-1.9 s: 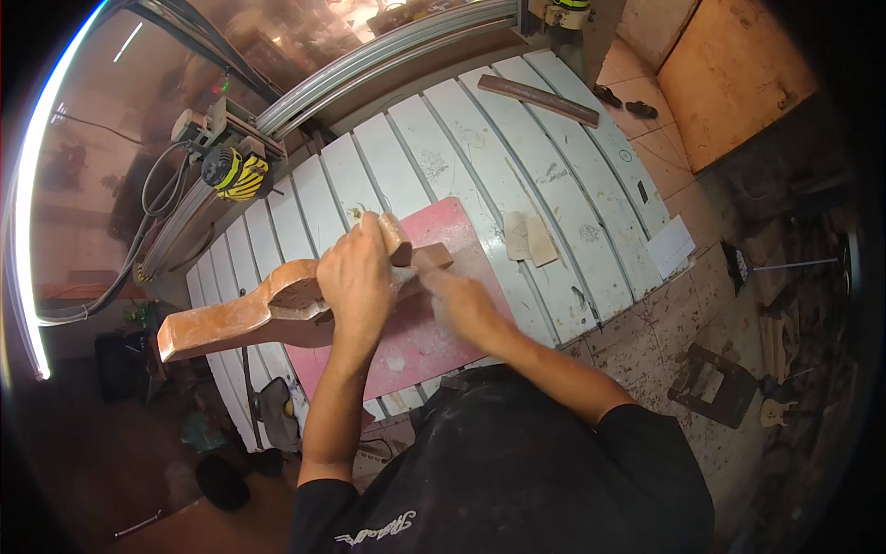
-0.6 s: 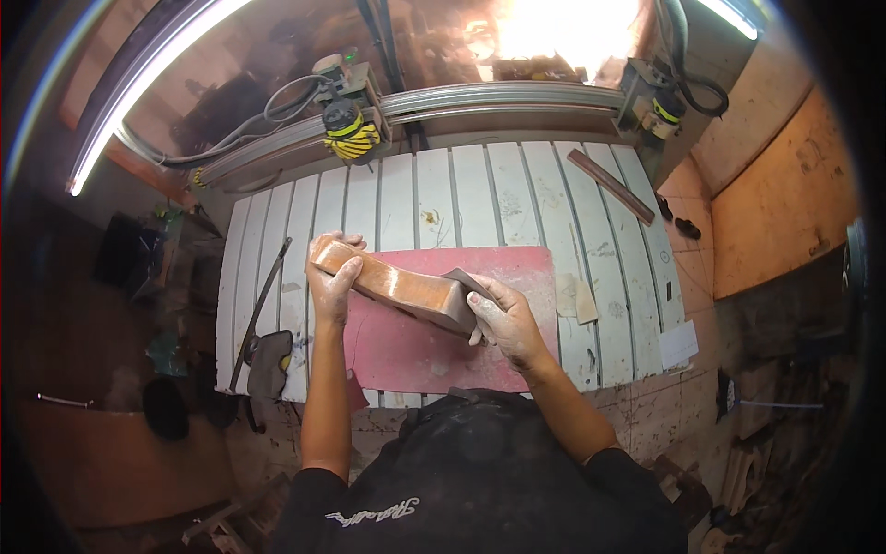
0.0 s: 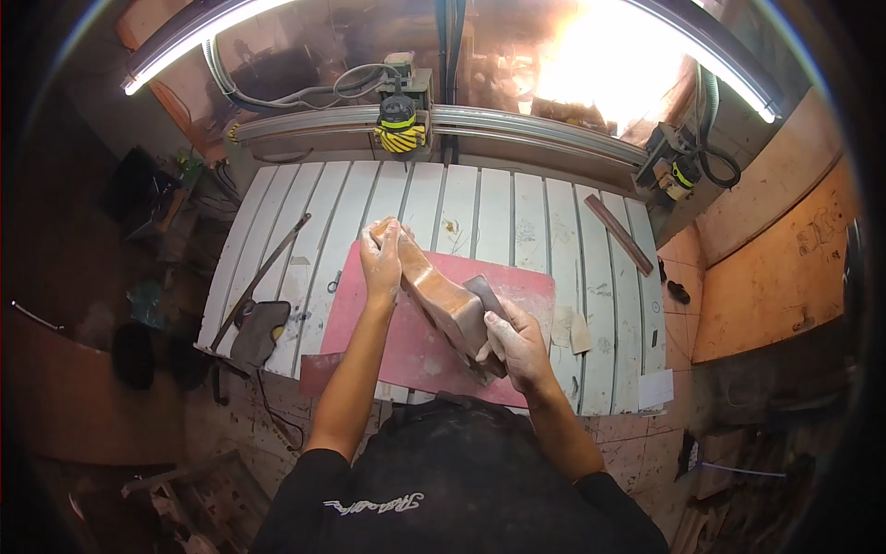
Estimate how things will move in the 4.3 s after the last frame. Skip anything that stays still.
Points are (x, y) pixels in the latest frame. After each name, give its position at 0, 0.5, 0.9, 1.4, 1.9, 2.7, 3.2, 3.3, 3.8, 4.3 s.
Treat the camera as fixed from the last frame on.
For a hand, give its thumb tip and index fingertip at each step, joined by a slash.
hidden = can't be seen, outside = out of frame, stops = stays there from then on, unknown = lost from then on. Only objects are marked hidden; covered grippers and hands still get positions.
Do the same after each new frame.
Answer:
small piece of sandpaper: (485, 295) (521, 287) (544, 304) (530, 324) (482, 319) (485, 307) (474, 291) (481, 279) (487, 280) (480, 293)
left hand: (392, 223)/(391, 221) (485, 320)/(462, 279) (489, 329)/(452, 271) (470, 310)/(451, 285) (460, 268)/(464, 285) (465, 273)/(471, 280) (467, 275)/(475, 277) (467, 276)/(474, 279) (470, 278)/(481, 280) (471, 277)/(482, 279)
right hand: (486, 313)/(472, 294) (542, 284)/(511, 275) (546, 306)/(537, 291) (530, 326)/(522, 317) (484, 320)/(485, 314) (478, 312)/(493, 308) (480, 292)/(492, 299) (486, 278)/(498, 286) (489, 284)/(502, 293) (486, 288)/(500, 297)

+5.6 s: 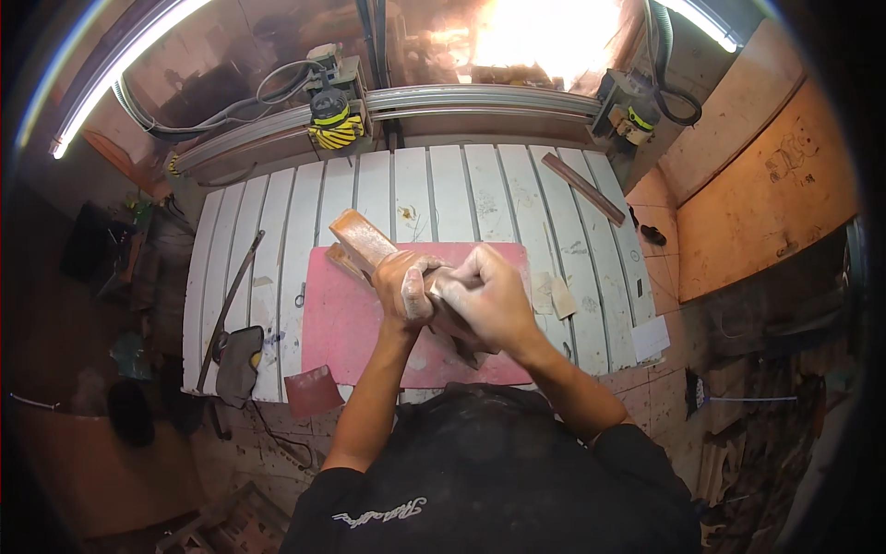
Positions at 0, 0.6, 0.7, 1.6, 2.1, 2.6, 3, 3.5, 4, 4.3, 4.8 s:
wooden guitar body: (401, 280) (408, 279) (406, 281) (405, 288) (415, 281) (406, 295) (400, 304) (382, 303) (354, 298) (353, 300) (370, 310)
small piece of sandpaper: (436, 289) (450, 279) (445, 283) (452, 274) (473, 256) (503, 290) (474, 316) (436, 355) (364, 342) (373, 348) (459, 367)
left hand: (424, 266)/(436, 264) (426, 264)/(443, 263) (425, 264)/(441, 263) (413, 282)/(432, 280) (418, 275)/(438, 272) (446, 307)/(437, 290) (443, 315)/(427, 298) (389, 329)/(383, 302) (337, 322)/(351, 307) (332, 328)/(347, 314) (365, 328)/(345, 306)
right hand: (449, 273)/(467, 278) (453, 274)/(470, 276) (452, 276)/(470, 276) (454, 273)/(469, 283) (476, 255)/(492, 262) (502, 281)/(509, 293) (469, 307)/(475, 317) (428, 350)/(430, 344) (365, 338)/(376, 332) (368, 341)/(380, 335) (452, 363)/(463, 359)

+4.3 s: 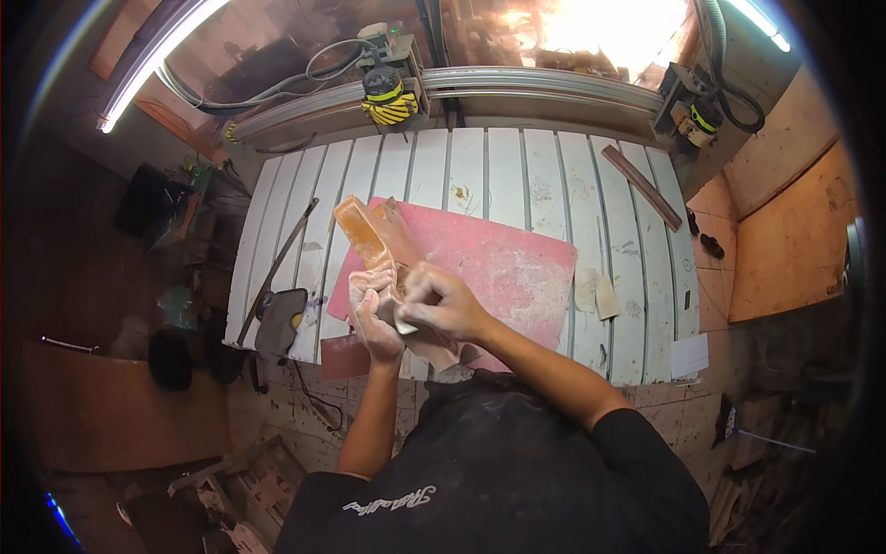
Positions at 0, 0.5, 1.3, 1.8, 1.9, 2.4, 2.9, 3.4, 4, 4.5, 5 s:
wooden guitar body: (392, 273) (407, 285) (470, 256) (494, 277) (489, 274) (498, 260) (475, 269) (475, 260) (470, 258) (476, 265) (465, 292)
small piece of sandpaper: (404, 321) (490, 352) (557, 267) (516, 264) (491, 275) (457, 279) (426, 272) (419, 233) (460, 252) (485, 265) (491, 290)
left hand: (367, 297)/(384, 285) (400, 301)/(383, 277) (428, 315)/(419, 255) (437, 329)/(446, 268) (435, 330)/(444, 270) (448, 290)/(436, 256) (418, 289)/(423, 250) (421, 274)/(421, 245) (428, 276)/(426, 243) (431, 283)/(428, 248) (421, 325)/(432, 289)
right hand: (400, 314)/(413, 309) (484, 348)/(495, 345) (562, 288)/(562, 270) (527, 295)/(519, 267) (502, 306)/(491, 277) (473, 320)/(454, 280) (440, 324)/(418, 277) (426, 295)/(413, 242) (466, 293)/(455, 251) (497, 293)/(491, 259) (498, 315)/(497, 287)

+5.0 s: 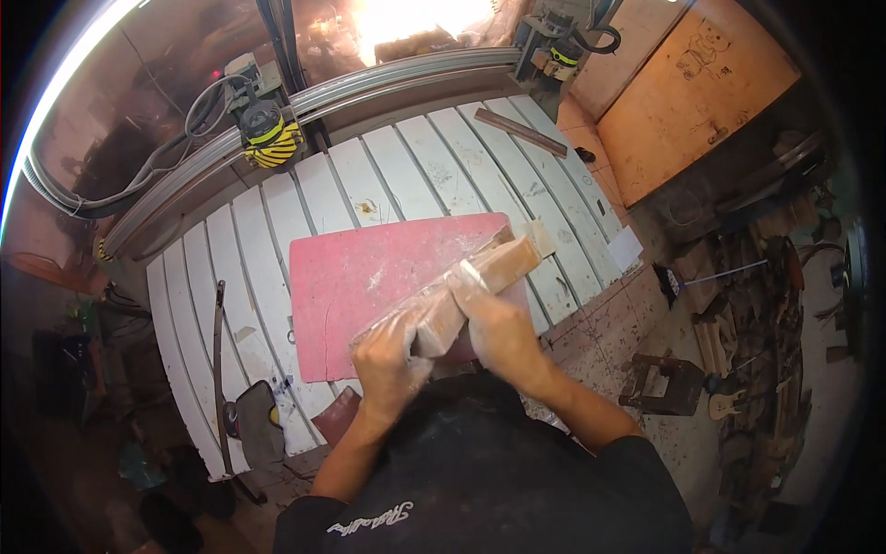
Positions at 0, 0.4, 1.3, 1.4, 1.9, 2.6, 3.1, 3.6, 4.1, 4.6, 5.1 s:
wooden guitar body: (447, 295) (454, 305) (463, 304) (460, 303) (462, 306) (462, 306) (460, 307) (463, 309) (463, 308) stops
small piece of sandpaper: (465, 281) (523, 272) (465, 315) (447, 343) (453, 349) (451, 361) (449, 357) (459, 358) (463, 331) (534, 267) (534, 261)
left hand: (420, 348)/(417, 309) (446, 389)/(440, 338) (443, 387)/(435, 333) (443, 387)/(433, 333) (443, 390)/(434, 336) (443, 395)/(435, 339) (441, 389)/(432, 334) (444, 394)/(434, 338) (441, 381)/(436, 333) (436, 374)/(434, 329) (435, 373)/(431, 326)
right hand: (485, 299)/(469, 275) (527, 295)/(510, 276) (488, 344)/(462, 323) (482, 353)/(450, 332) (491, 355)/(452, 336) (484, 369)/(446, 354) (483, 363)/(447, 342) (490, 360)/(458, 344) (489, 348)/(457, 328) (526, 300)/(514, 281) (541, 294)/(522, 263)

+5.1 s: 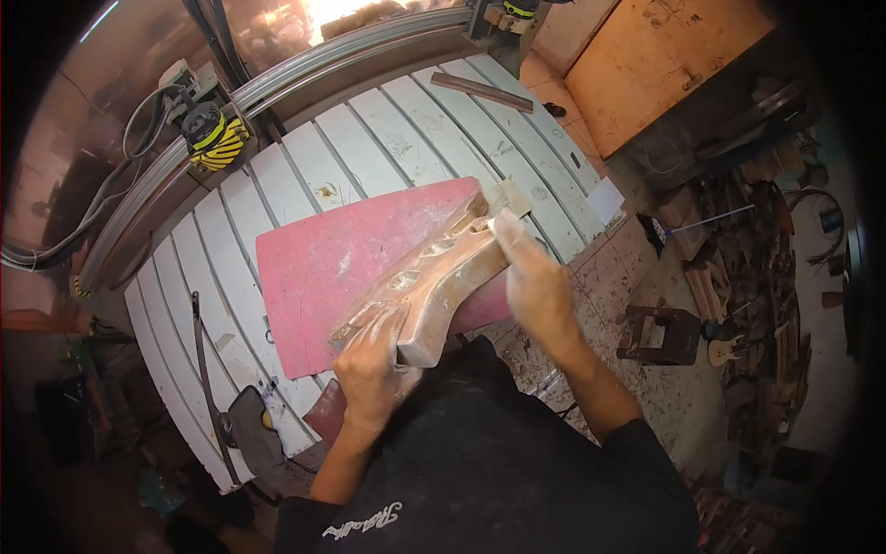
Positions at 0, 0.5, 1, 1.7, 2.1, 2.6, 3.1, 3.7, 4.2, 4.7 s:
wooden guitar body: (429, 278) (426, 279) (427, 274) (431, 274) (425, 271) (423, 267) (418, 261) stops
small piece of sandpaper: (504, 224) (502, 223) (501, 225) (516, 208) (495, 213) (483, 209) (477, 208) (452, 238) stops
left hand: (413, 357)/(400, 309) (406, 356)/(395, 309) (404, 353)/(395, 306) (410, 350)/(396, 305) (398, 331)/(380, 293) (392, 320)/(373, 285) (383, 312)/(363, 277) stops
right hand: (515, 259)/(490, 228) (522, 249)/(499, 218) (524, 248)/(501, 219) (549, 236)/(522, 212) (493, 260)/(470, 233) (480, 260)/(458, 239) (487, 243)/(461, 214) (475, 258)/(448, 235) (466, 258)/(441, 237) (473, 255)/(450, 230)

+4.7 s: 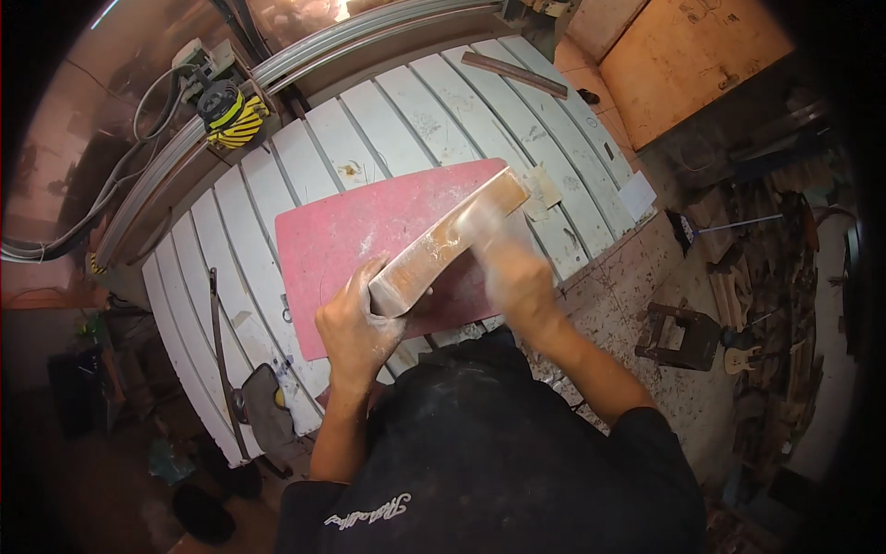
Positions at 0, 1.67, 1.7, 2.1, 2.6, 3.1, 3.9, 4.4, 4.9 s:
small piece of sandpaper: (479, 222) (512, 188) (511, 186) (470, 233) (457, 237) (453, 233) (447, 233) (433, 232) (413, 231)
right hand: (499, 246)/(477, 219) (485, 247)/(465, 226) (491, 241)/(474, 219) (510, 235)/(480, 212) (490, 244)/(461, 222) (487, 240)/(459, 216) (480, 242)/(452, 222) (454, 259)/(419, 225) (438, 284)/(399, 238)

